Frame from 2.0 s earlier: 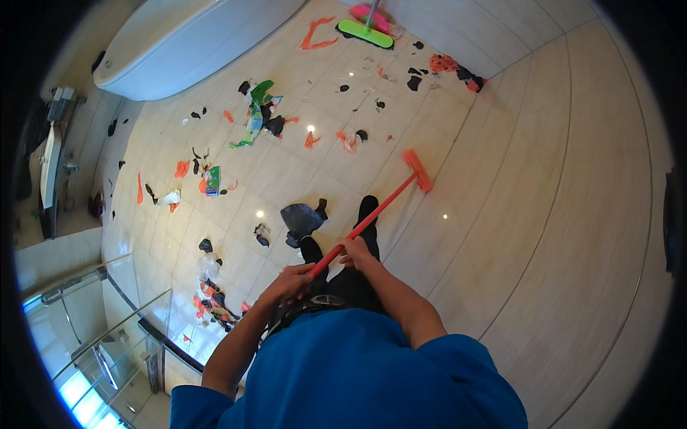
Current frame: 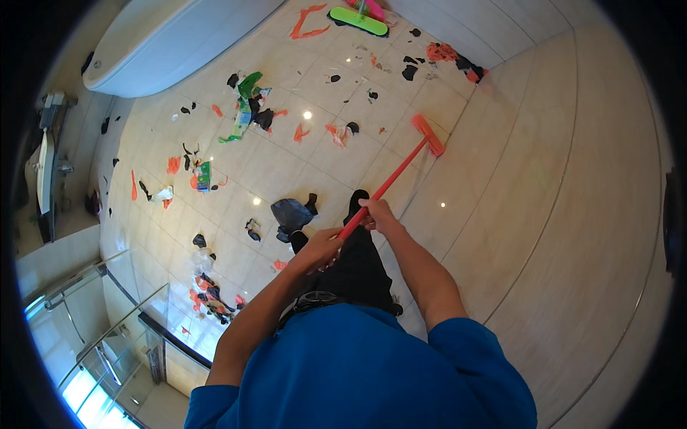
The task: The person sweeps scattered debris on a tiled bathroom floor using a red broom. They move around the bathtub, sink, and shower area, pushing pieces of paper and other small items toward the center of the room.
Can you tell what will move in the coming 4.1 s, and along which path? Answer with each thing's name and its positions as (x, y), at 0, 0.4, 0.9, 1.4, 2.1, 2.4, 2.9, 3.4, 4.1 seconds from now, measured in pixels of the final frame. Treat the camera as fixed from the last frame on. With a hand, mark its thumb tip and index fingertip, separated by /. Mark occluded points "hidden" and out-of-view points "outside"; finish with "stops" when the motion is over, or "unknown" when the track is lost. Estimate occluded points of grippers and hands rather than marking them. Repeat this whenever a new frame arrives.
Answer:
red broom: (394, 175) (340, 236) (370, 214) (387, 193) (310, 270) (318, 266) (378, 211) (395, 192) (415, 119)
left hand: (344, 240)/(347, 231) (265, 300)/(273, 289) (307, 289)/(314, 279) (333, 267)/(338, 258) (240, 322)/(246, 311) (255, 320)/(262, 309) (322, 281)/(327, 272) (338, 261)/(341, 254) (365, 155)/(364, 155)
right hand: (361, 202)/(363, 210) (298, 258)/(303, 268) (331, 244)/(334, 252) (353, 223)/(354, 231) (273, 284)/(279, 292) (285, 278)/(289, 286) (343, 235)/(344, 243) (355, 214)/(353, 222) (381, 136)/(376, 148)

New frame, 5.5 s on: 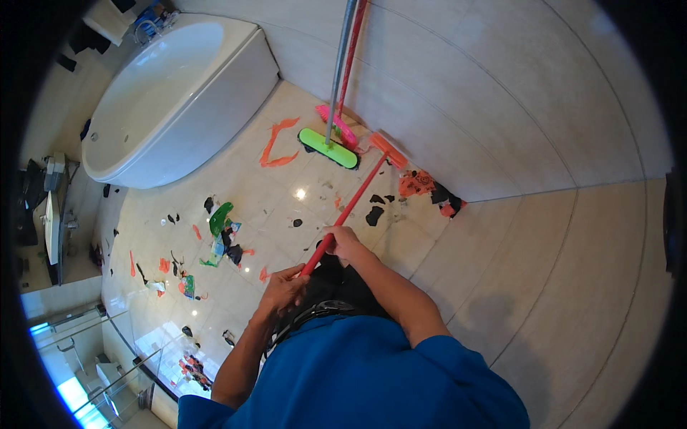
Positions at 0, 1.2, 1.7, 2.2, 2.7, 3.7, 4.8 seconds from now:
red broom: (355, 201) (394, 219) (394, 242) (376, 205) (401, 240) (403, 224) (404, 229)
crumpled orange plastic scrap: (415, 183) (426, 199) (433, 233) stops
clear plastic scrap: hidden (401, 166) (408, 197) (406, 195) (428, 226) (423, 224) (423, 224)
left hand: (307, 279)/(308, 268) (354, 292)/(352, 283) (349, 312)/(350, 302) (355, 292)/(352, 282) (357, 305)/(357, 295) (369, 296)/(369, 285) (367, 294)/(367, 285)
right hand: (327, 230)/(328, 233) (367, 245)/(368, 252) (370, 262)/(372, 266) (358, 241)/(360, 246) (375, 260)/(376, 265) (380, 249)/(383, 254) (381, 250)/(384, 255)

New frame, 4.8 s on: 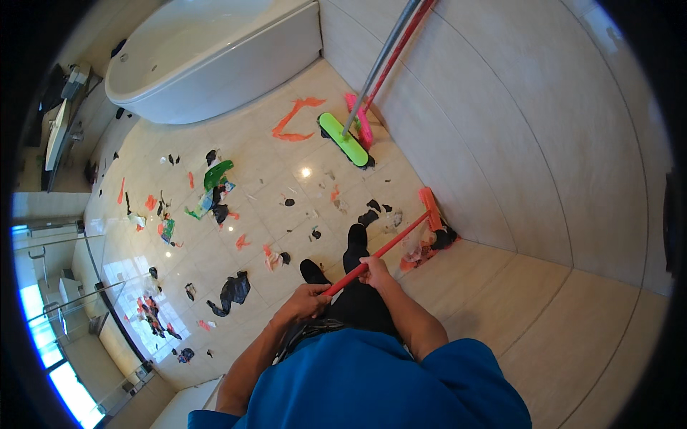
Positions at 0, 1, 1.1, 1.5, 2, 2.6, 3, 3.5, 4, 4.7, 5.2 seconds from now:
red broom: (389, 246) (379, 244) (369, 235) (357, 238) (380, 225) (355, 244) (376, 216) (357, 225) (323, 226) (236, 181) (265, 94)
left hand: (330, 299)/(334, 289) (319, 303)/(323, 293) (312, 301)/(316, 291) (297, 311)/(301, 300) (325, 293)/(329, 282) (294, 318)/(297, 308) (329, 285)/(332, 279) (305, 303)/(307, 295) (255, 288)/(262, 280) (206, 260)/(214, 254) (236, 143)/(242, 144)
right hand: (361, 257)/(362, 262) (350, 258)/(350, 266) (341, 253)/(342, 261) (326, 261)/(327, 271) (351, 249)/(352, 255) (325, 268)/(329, 278) (350, 239)/(354, 246) (333, 250)/(335, 255) (308, 242)/(310, 247) (243, 206)/(247, 210) (265, 124)/(267, 127)

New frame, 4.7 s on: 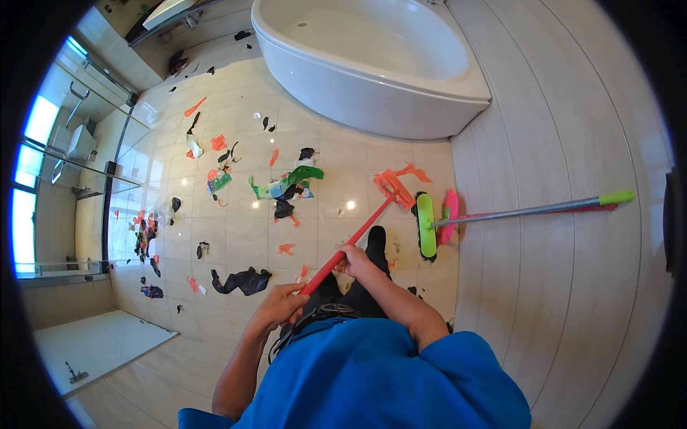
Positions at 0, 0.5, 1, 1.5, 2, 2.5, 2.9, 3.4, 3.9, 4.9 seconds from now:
red broom: (360, 233) (420, 168) (384, 158) (408, 137) (413, 128) (429, 136) (429, 123) (430, 145) (427, 148) (427, 135)
left hand: (308, 297)/(312, 292) (390, 208)/(388, 207) (339, 196)/(338, 196) (361, 153)/(362, 156) (362, 129)/(363, 132) (382, 122)/(384, 126) (386, 118)/(388, 122) (380, 138)/(384, 138) (375, 142)/(376, 142) (377, 136)/(378, 138)
right hand: (338, 245)/(339, 252) (397, 186)/(396, 191) (355, 182)/(355, 190) (382, 154)/(381, 161) (384, 143)/(382, 151) (399, 149)/(398, 155) (402, 138)/(399, 144) (403, 154)/(400, 160) (398, 159)/(395, 163) (394, 148)/(392, 156)

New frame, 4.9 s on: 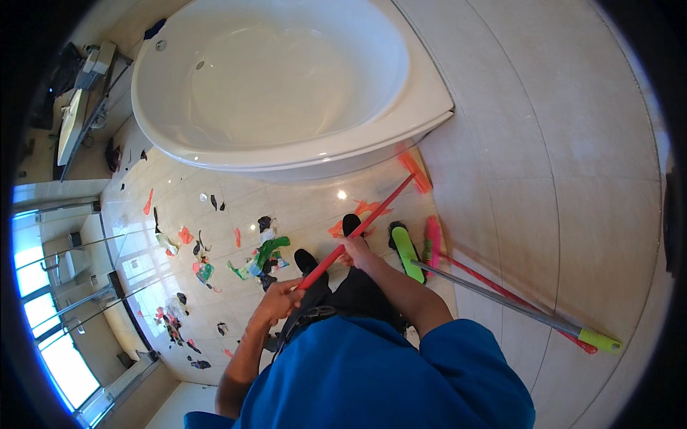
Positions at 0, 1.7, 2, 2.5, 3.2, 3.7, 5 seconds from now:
red broom: (369, 220) (319, 282) (305, 278) (336, 274) (347, 280) (319, 278) (307, 281)
left hand: (300, 293)/(304, 284) (326, 364)/(328, 351) (331, 360)/(327, 347) (349, 356)/(349, 345) (354, 345)/(354, 334) (336, 349)/(336, 338) (344, 362)/(341, 351)
right hand: (337, 238)/(339, 247) (326, 293)/(333, 300) (315, 293)/(322, 298) (344, 285)/(350, 290) (344, 283)/(349, 288) (328, 280)/(332, 284) (328, 305)/(335, 311)

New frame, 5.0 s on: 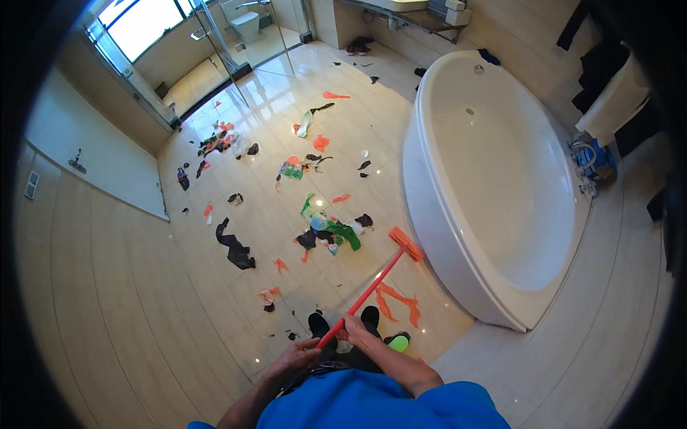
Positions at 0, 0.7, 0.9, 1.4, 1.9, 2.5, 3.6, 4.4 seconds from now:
red broom: (374, 285) (371, 264) (376, 257) (379, 241) (372, 206) (369, 172) (372, 115) (390, 83)
left hand: (320, 349)/(324, 341) (333, 328)/(334, 321) (347, 324)/(348, 317) (358, 303)/(361, 298) (358, 263)/(360, 258) (354, 217)/(355, 214) (356, 137)/(359, 138) (372, 90)/(374, 94)
right hand: (343, 309)/(339, 318) (347, 289)/(344, 297) (353, 286)/(349, 293) (360, 280)/(354, 286) (359, 247)/(357, 255) (356, 209)/(352, 216) (359, 150)/(356, 154) (373, 109)/(371, 111)

